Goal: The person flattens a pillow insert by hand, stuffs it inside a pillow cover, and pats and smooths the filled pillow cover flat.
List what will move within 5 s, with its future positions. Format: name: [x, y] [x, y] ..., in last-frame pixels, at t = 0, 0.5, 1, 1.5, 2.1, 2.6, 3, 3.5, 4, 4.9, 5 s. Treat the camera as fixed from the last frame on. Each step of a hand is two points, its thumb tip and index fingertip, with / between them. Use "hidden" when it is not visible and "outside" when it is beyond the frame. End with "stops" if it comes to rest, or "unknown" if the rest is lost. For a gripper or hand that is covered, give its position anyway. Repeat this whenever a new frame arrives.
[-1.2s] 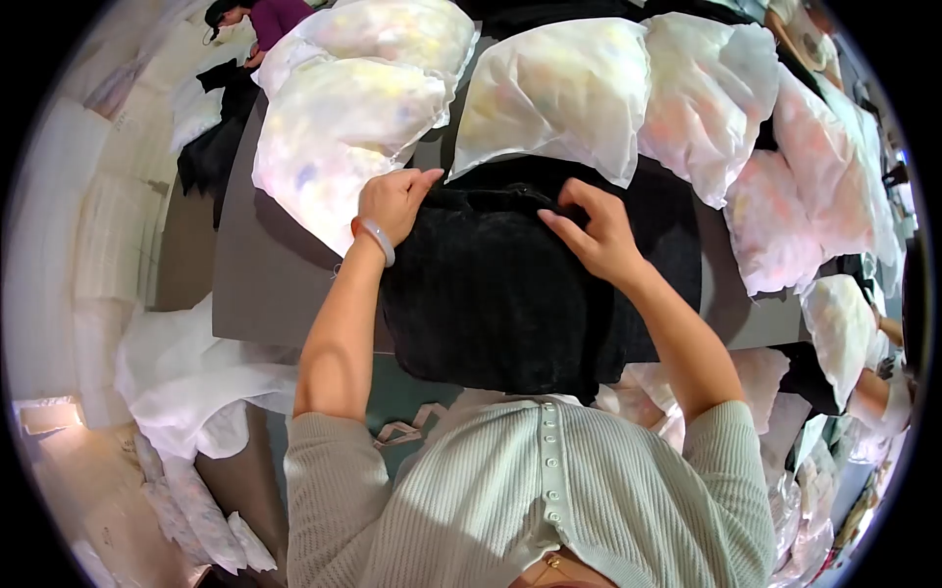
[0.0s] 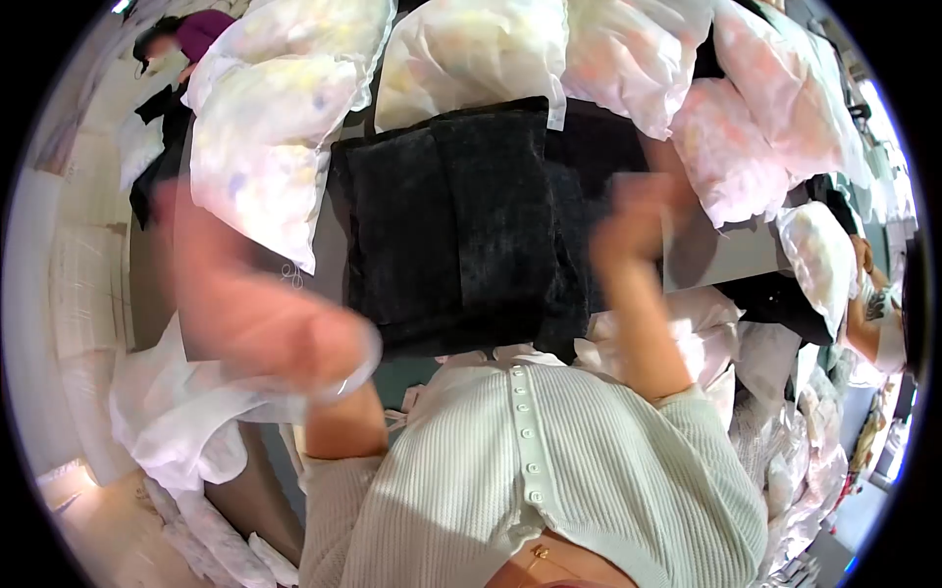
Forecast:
black filled pillow cover: [449, 220] [445, 219] [426, 224] [425, 234] [414, 224] [446, 213] [474, 223] [442, 222] [410, 242] [417, 214] [416, 213]
left hand: [312, 272]/[261, 202] [398, 233]/[369, 200] [388, 237]/[360, 204] [381, 235]/[346, 203] [376, 272]/[311, 226] [441, 267]/[422, 218] [473, 240]/[453, 191] [518, 254]/[515, 213] [448, 235]/[427, 194] [398, 192]/[362, 162] [400, 199]/[363, 167]
right hand: [613, 197]/[621, 156] [630, 121]/[679, 88] [500, 67]/[521, 15] [456, 89]/[469, 56] [450, 265]/[434, 222] [603, 247]/[628, 197] [571, 249]/[553, 252] [523, 301]/[530, 321] [442, 261]/[445, 204] [418, 192]/[418, 143] [422, 201]/[421, 150]

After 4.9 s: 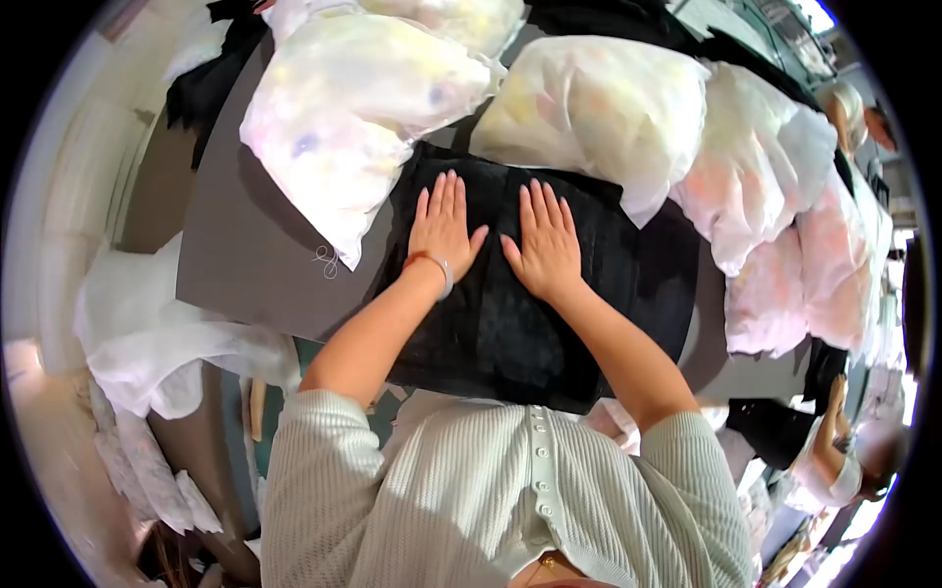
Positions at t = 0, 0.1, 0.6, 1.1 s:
black filled pillow cover: [503, 276] [504, 276] [518, 281] [527, 303]
left hand: [481, 233]/[456, 184] [481, 241]/[455, 191] [457, 257]/[418, 213] [424, 317]/[393, 298]
right hand: [506, 247]/[527, 197] [508, 258]/[527, 206] [562, 280]/[585, 239] [573, 365]/[584, 329]

